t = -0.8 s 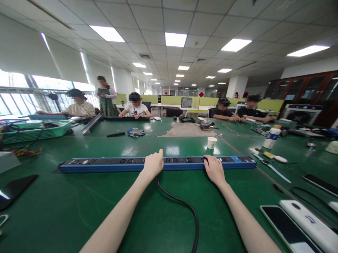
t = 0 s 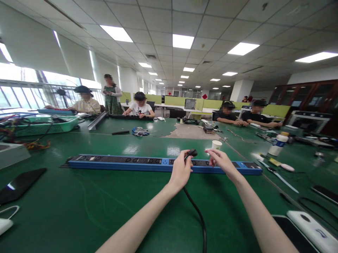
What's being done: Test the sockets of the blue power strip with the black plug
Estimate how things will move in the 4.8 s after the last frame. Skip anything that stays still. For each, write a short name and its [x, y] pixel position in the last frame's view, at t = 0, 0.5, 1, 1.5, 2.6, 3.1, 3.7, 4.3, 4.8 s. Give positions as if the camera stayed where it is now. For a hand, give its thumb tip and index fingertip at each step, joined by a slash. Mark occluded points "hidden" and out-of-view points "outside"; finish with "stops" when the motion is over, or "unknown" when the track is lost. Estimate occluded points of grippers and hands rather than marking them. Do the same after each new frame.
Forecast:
black plug with power cord: [192, 153] [203, 157] [191, 161] [187, 161] [187, 163] [196, 143] [209, 153] [207, 149] [203, 159]
left hand: [191, 157]/[192, 151] [188, 160]/[194, 157] [175, 165]/[177, 159] stops
right hand: [209, 151]/[205, 153] [201, 154]/[202, 155] [191, 157]/[193, 156] [187, 159]/[188, 157] [187, 159]/[187, 159] [197, 142]/[197, 142] [213, 154]/[209, 151] [205, 147]/[212, 151] [202, 154]/[207, 161]

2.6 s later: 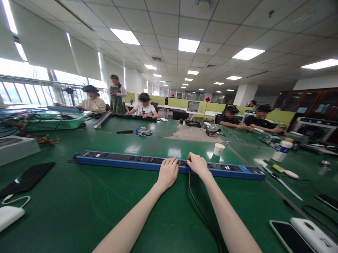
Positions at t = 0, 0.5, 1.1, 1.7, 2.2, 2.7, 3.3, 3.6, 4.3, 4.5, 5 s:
black plug with power cord: [190, 164] [200, 145] [212, 155] [210, 151] [206, 161] [202, 161] [203, 161] [203, 160] [213, 151] [219, 162] [228, 161]
right hand: [189, 160]/[190, 160] [200, 144]/[200, 144] [216, 156]/[212, 153] [208, 149]/[215, 154] [205, 156]/[209, 163] [201, 157]/[205, 158] [202, 157]/[205, 161] [201, 158]/[204, 161] [209, 148]/[215, 153] [215, 156]/[220, 160] [228, 153]/[228, 159]

